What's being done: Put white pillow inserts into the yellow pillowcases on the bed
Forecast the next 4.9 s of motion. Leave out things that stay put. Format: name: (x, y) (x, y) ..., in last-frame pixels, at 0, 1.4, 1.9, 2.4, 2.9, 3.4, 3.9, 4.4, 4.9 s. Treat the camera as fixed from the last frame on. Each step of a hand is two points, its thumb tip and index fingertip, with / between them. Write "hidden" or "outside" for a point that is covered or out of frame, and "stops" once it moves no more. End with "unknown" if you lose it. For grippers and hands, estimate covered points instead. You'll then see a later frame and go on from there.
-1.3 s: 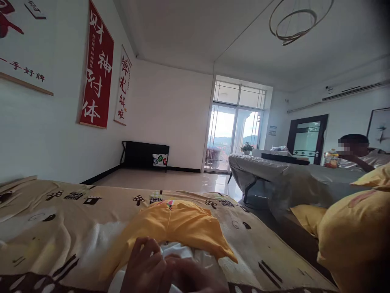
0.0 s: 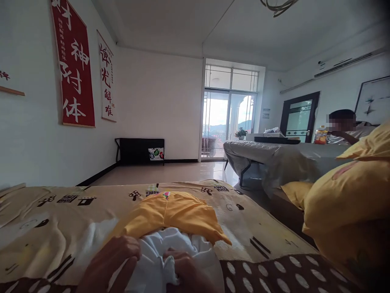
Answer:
white pillow insert: (168, 259) (180, 259) (185, 250) (186, 261) (180, 266) (184, 262) (209, 279) (182, 287) (180, 283)
yellow pillowcase: (168, 213) (171, 210) (172, 207) (154, 219) (154, 219) (154, 219) (154, 219) (160, 219) hidden
left hand: (135, 259)/(143, 258) (162, 258)/(171, 240) (161, 247)/(165, 233) (166, 257)/(167, 262) (170, 248)/(173, 240) (141, 220)/(145, 234) (138, 224)/(143, 236) (145, 242)/(152, 244) unknown
right hand: (152, 286)/(171, 288) (188, 251)/(191, 268) (194, 240)/(200, 256) (183, 239)/(183, 240) (175, 255)/(175, 257) unknown

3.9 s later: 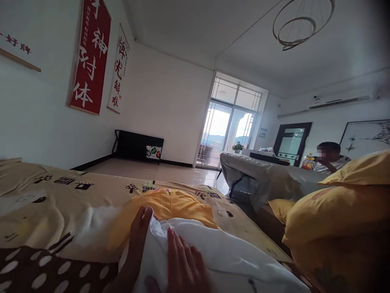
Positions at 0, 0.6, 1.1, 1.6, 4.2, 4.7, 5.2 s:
white pillow insert: (210, 259) (182, 268) (180, 264) (174, 272) (221, 247) (198, 240) (213, 246)
yellow pillowcase: (168, 207) (169, 208) hidden hidden hidden (184, 195) (178, 200)
left hand: (153, 208)/(153, 221) (153, 227)/(158, 230) unknown
right hand: (152, 271)/(166, 230) (184, 240)/(180, 241) (172, 238)/(165, 233) (168, 231)/(165, 229) (184, 240)/(180, 228) (205, 238)/(208, 220) unknown

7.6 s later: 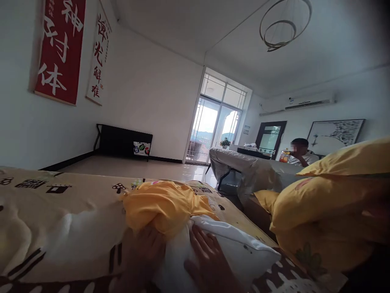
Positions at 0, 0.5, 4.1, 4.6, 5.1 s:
white pillow insert: (204, 252) (200, 256) (155, 249) (157, 266) (170, 286)
yellow pillowcase: (165, 208) (161, 206) hidden (147, 211) (155, 214)
left hand: (158, 235)/(159, 244) (147, 234)/(155, 230) unknown
right hand: (188, 264)/(187, 232) (162, 292)/(164, 247) (139, 252)/(142, 239) (156, 245)/(154, 247) (179, 238)/(171, 242)

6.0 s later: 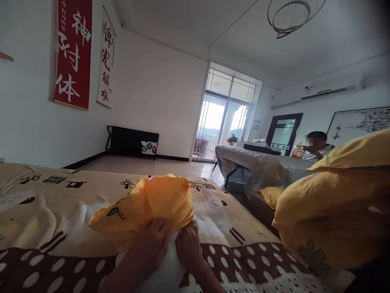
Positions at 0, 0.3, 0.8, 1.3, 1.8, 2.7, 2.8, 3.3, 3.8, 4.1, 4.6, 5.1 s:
white pillow insert: (171, 265) (176, 257) (166, 253) (157, 231) (158, 224) (163, 220) (163, 221) (161, 228) (162, 232) (162, 230) (162, 231) hidden
yellow pillowcase: (154, 205) (162, 207) (156, 204) (153, 190) (161, 185) (165, 185) (164, 186) (160, 192) (159, 196) (156, 196) (162, 196) (161, 195)
left hand: (161, 240)/(168, 242) (152, 251)/(163, 241) (148, 223)/(155, 221) (133, 207)/(137, 207) (142, 209)/(143, 209) (140, 207)/(141, 207) (139, 208)/(141, 207) (137, 213)/(141, 213) (134, 220)/(135, 221) (130, 219)/(132, 218) (139, 216)/(140, 220) (138, 214)/(141, 217)
right hand: (180, 231)/(174, 226) (194, 252)/(192, 252) (143, 269)/(150, 236) (135, 236)/(140, 214) (163, 226)/(159, 204) (171, 224)/(168, 200) (168, 225)/(166, 202) (153, 237)/(156, 210) (151, 243)/(152, 217) (149, 238)/(149, 218) (163, 229)/(156, 221) unknown

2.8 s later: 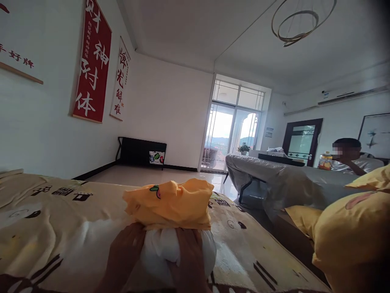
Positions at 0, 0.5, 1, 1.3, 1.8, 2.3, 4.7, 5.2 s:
white pillow insert: (169, 252) (167, 261) (168, 266) (168, 265) (168, 268) hidden (193, 249) (233, 291)
yellow pillowcase: (171, 204) (166, 211) (166, 216) (162, 215) (169, 217) (168, 216) (115, 198) (85, 239)
left hand: (142, 232)/(144, 230) (140, 239)/(144, 238) (136, 246)/(137, 248) (132, 244)/(134, 242) (141, 242)/(143, 248) (140, 240)/(143, 245) (129, 200)/(114, 233) (203, 273)/outside
right hand: (176, 258)/(173, 225) (158, 274)/(162, 236) (155, 281)/(157, 244) (152, 276)/(153, 247) (170, 266)/(161, 251) unknown

